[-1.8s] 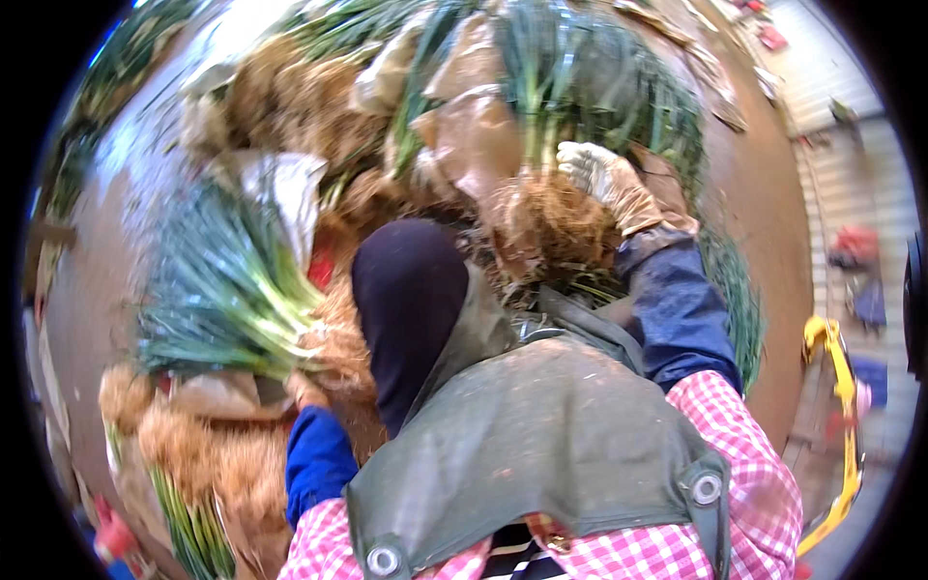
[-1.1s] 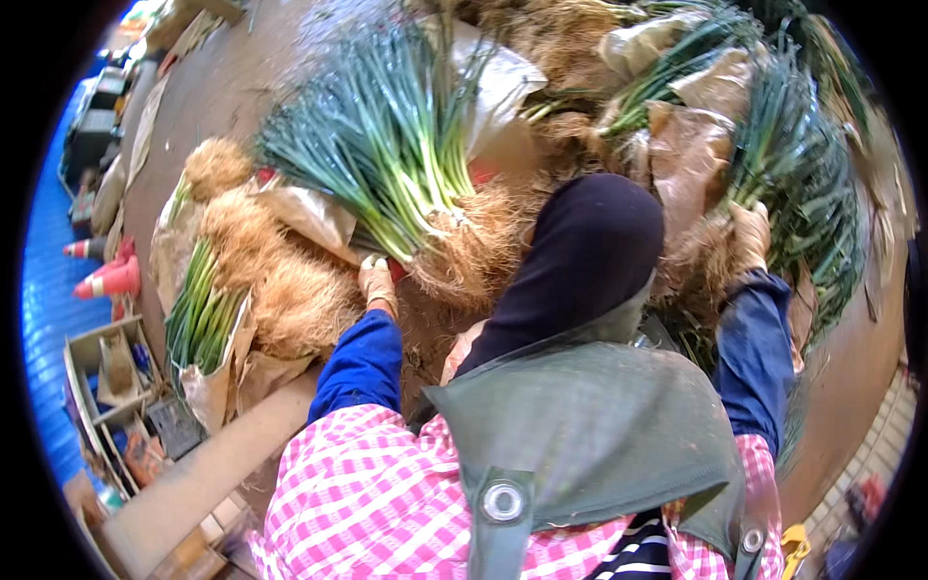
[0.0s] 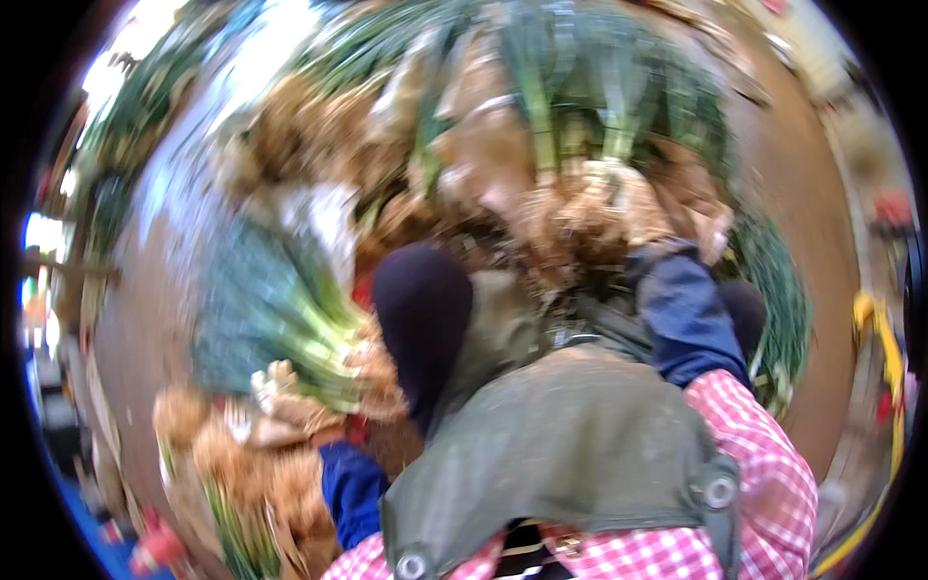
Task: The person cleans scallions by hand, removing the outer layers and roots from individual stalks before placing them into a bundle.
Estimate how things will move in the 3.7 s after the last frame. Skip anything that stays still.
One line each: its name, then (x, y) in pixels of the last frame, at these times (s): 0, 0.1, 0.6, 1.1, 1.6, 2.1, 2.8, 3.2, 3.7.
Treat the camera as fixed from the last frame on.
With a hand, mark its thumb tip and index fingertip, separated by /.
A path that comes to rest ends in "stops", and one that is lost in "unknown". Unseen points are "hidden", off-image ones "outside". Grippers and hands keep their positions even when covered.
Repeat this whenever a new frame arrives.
small bunch of scallions with roots: (616, 138) (604, 131) (587, 158) (560, 141) (577, 144) (551, 146) (565, 154) stops
left hand: (271, 377)/(261, 364) (234, 326)/(223, 300) (579, 211)/(584, 218) (545, 190)/(560, 195) (533, 180)/(560, 198) (545, 197)/(567, 213) (540, 200)/(565, 214) (544, 200)/(559, 205) (565, 211)/(575, 211)
right hand: (610, 170)/(594, 170) (597, 151)/(579, 154) (592, 195)/(586, 183) (573, 173)/(557, 180) (587, 227)/(588, 225) (543, 152)/(549, 164) (564, 154)/(563, 167) (612, 240)/(595, 261) (595, 197)/(599, 187)

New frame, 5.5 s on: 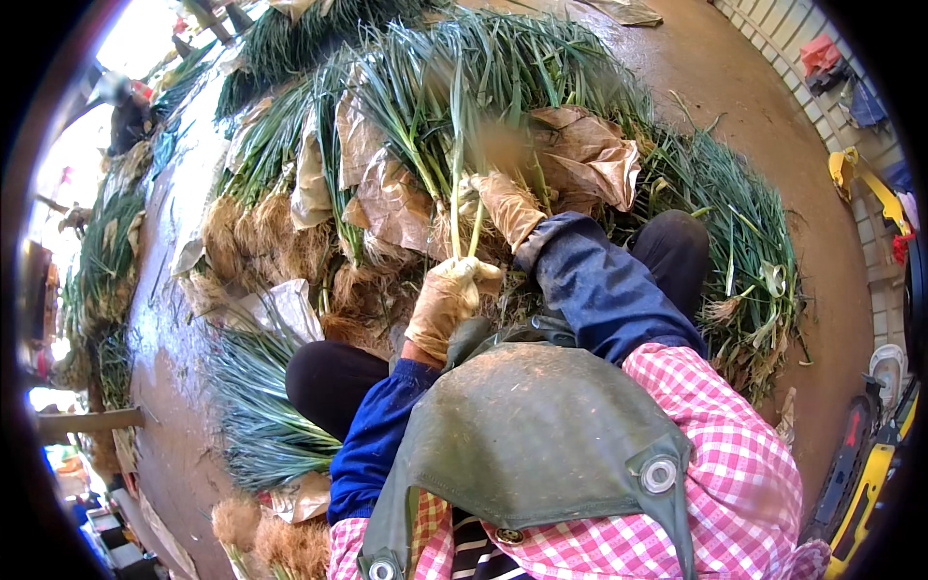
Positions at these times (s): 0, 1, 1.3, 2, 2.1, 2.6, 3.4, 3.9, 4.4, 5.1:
small bunch of scallions with roots: (461, 203) (463, 194) (483, 220) (424, 195) (418, 195) (379, 209) (403, 216) (410, 225) (429, 199) (406, 212)
left hand: (478, 260)/(495, 271) (470, 266)/(487, 272) (479, 328)/(485, 340) (467, 258)/(485, 260) (463, 255)/(481, 256) (423, 233)/(436, 214) (446, 238)/(453, 230) (456, 247)/(451, 239) (473, 242)/(470, 238) (455, 234)/(456, 228)
right hand: (473, 175)/(465, 180) (615, 143)/(604, 144) (485, 149)/(455, 171) (480, 66)/(460, 86) (463, 132)/(455, 151) (470, 170)/(473, 166) (470, 174)/(463, 183) (417, 208)/(432, 191) (447, 186)/(455, 186) (462, 210)/(458, 226)

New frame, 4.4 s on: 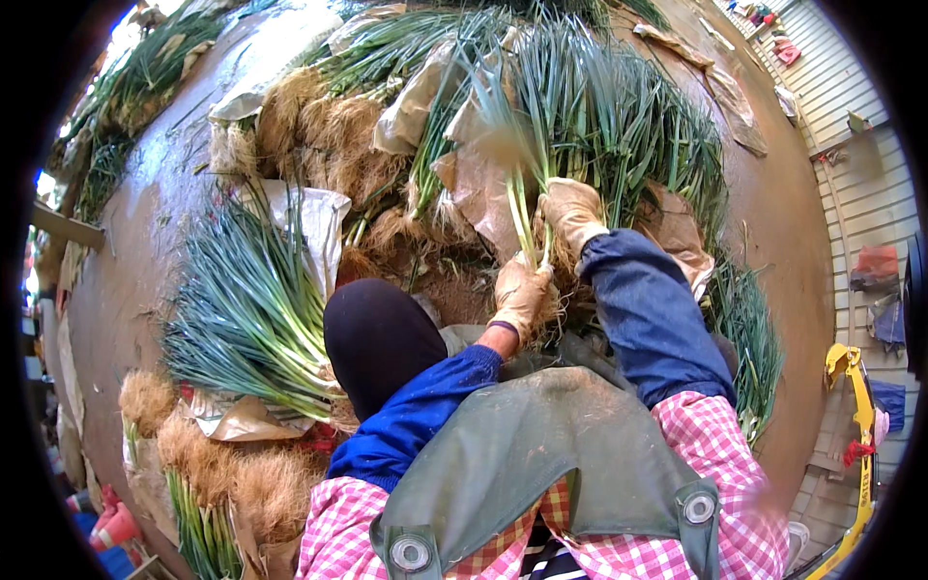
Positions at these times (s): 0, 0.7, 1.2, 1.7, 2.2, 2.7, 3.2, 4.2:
small bunch of scallions with roots: (525, 203) (505, 204) (507, 202) (516, 198) (510, 213) (507, 212) (514, 208) (507, 199)
thin single scallion: hidden (556, 213) (799, 297) hidden hidden hidden hidden hidden
left hand: (547, 268)/(544, 261) (540, 254)/(541, 247) (540, 266)/(526, 232) (543, 271)/(545, 243) (536, 262)/(545, 264) (538, 263)/(551, 267) (522, 249)/(539, 246) (531, 254)/(544, 260)
right hand: (546, 200)/(551, 204) (580, 245)/(565, 255) (785, 342)/(780, 338) (534, 249)/(524, 252) (548, 246)/(539, 251) (537, 195)/(535, 200) (565, 250)/(549, 247) (591, 201)/(614, 197)

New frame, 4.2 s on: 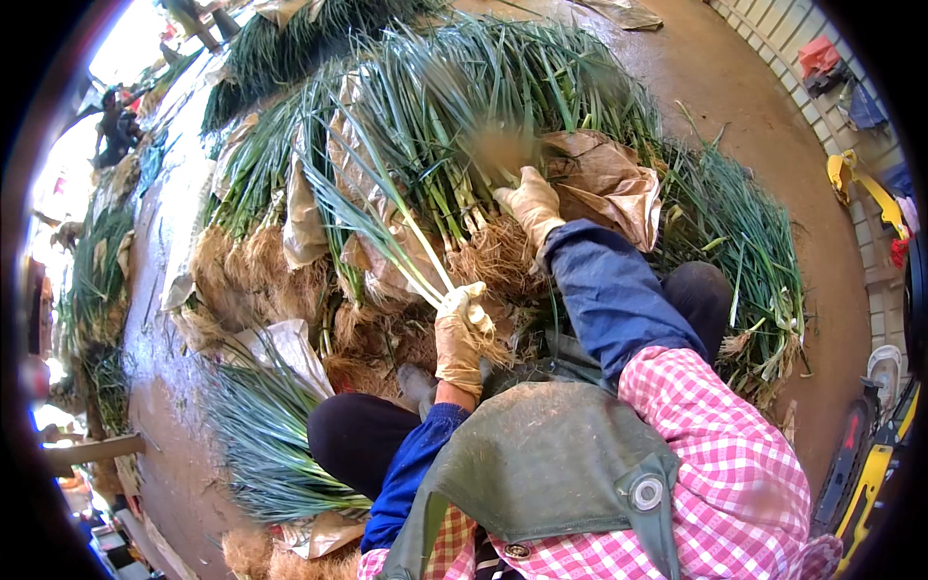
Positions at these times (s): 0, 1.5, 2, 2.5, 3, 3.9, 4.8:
small bunch of scallions with roots: (409, 254) (415, 249) (406, 255) (417, 256) (415, 258) (441, 250) (434, 254)
left hand: (460, 289)/(475, 287) (472, 274)/(485, 272) (472, 280)/(482, 270) (469, 274)/(480, 261) (475, 271)/(481, 262) (489, 274)/(494, 269) (474, 276)/(479, 271)
right hand: (500, 194)/(521, 173) (623, 176)/(633, 182) (520, 103)/(514, 113) (498, 197)/(481, 213) (795, 220)/(801, 223) (486, 261)/(489, 254) (544, 183)/(542, 186)

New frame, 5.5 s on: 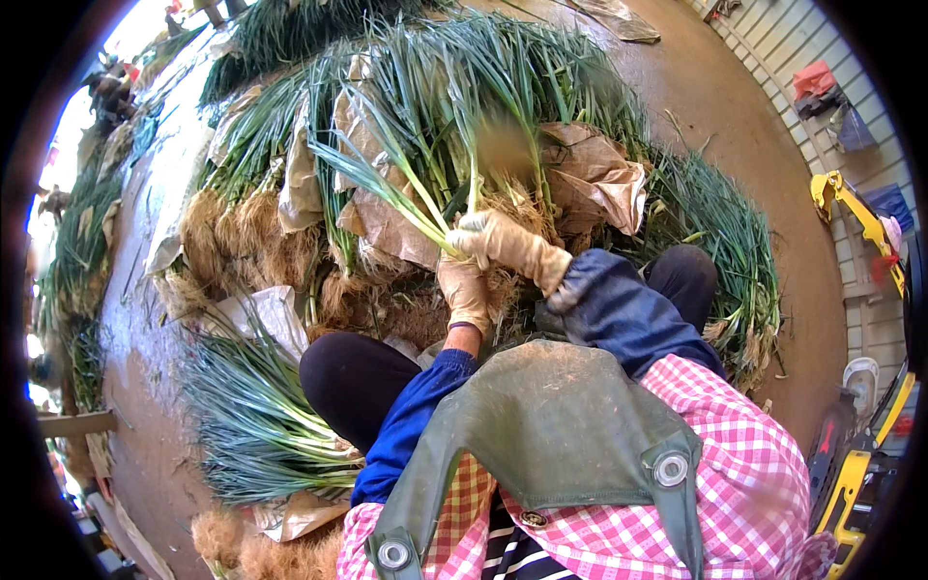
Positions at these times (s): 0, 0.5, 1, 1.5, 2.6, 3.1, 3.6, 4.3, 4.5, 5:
small bunch of scallions with roots: (432, 215) (433, 222) (424, 232) (437, 220) (441, 226) (434, 228) (429, 230) (441, 237) (460, 227) (444, 230)
left hand: (477, 237)/(474, 233) (474, 239)/(485, 236) (445, 246)/(465, 234) (470, 239)/(486, 237) (499, 256)/(497, 247) (468, 247)/(474, 249) (451, 244)/(466, 246) (446, 251)/(459, 252) (483, 254)/(497, 258) (474, 259)/(489, 257)
right hand: (458, 236)/(459, 243) (472, 180)/(462, 191) (462, 299)/(463, 310) (733, 222)/(742, 215) (490, 219)/(510, 206) (496, 249)/(484, 253) (475, 238)/(480, 260) (479, 289)/(467, 289) (538, 195)/(527, 210) (474, 177)/(466, 179)

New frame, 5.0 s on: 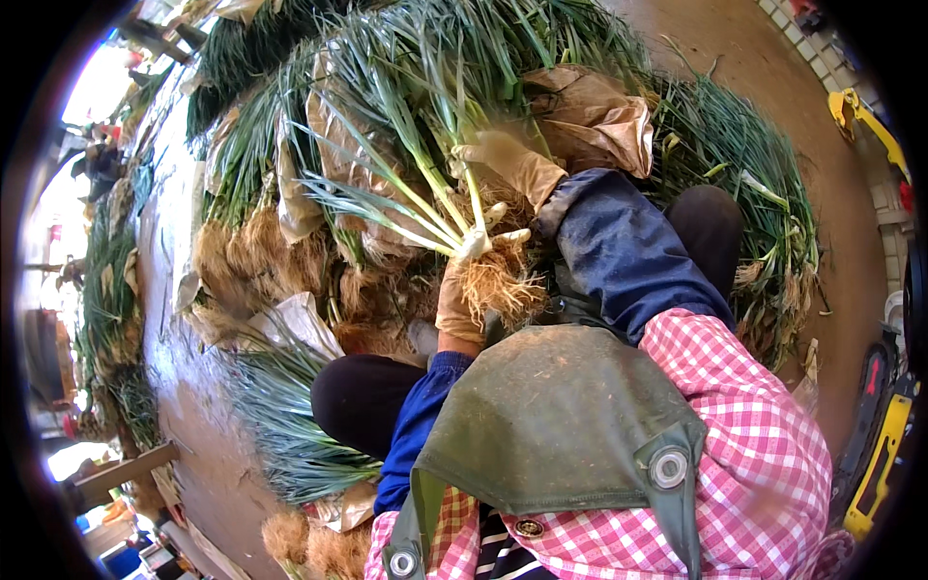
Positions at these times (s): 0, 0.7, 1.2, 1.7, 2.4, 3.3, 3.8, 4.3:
small bunch of scallions with roots: (438, 210) (428, 211) (434, 219) (439, 214) (416, 222) (366, 212) (372, 216) (352, 239)
bundle of unpeeled scallions: (452, 94) (452, 94) (452, 94) (452, 94) (452, 94) (410, 82) (417, 99) (426, 121)
left hand: (471, 237)/(488, 231) (462, 234)/(473, 224) (480, 235)/(497, 227) (496, 228)/(504, 220) (480, 229)/(488, 222) (423, 235)/(427, 229) (431, 227)/(434, 223) (413, 232)/(417, 223)
right hand: (459, 148)/(454, 150) (495, 192)/(477, 193) (506, 264)/(484, 278) (723, 165)/(723, 135) (549, 323)/(548, 318) (464, 133)/(457, 128) (463, 158)/(461, 131) (544, 116)/(544, 97)

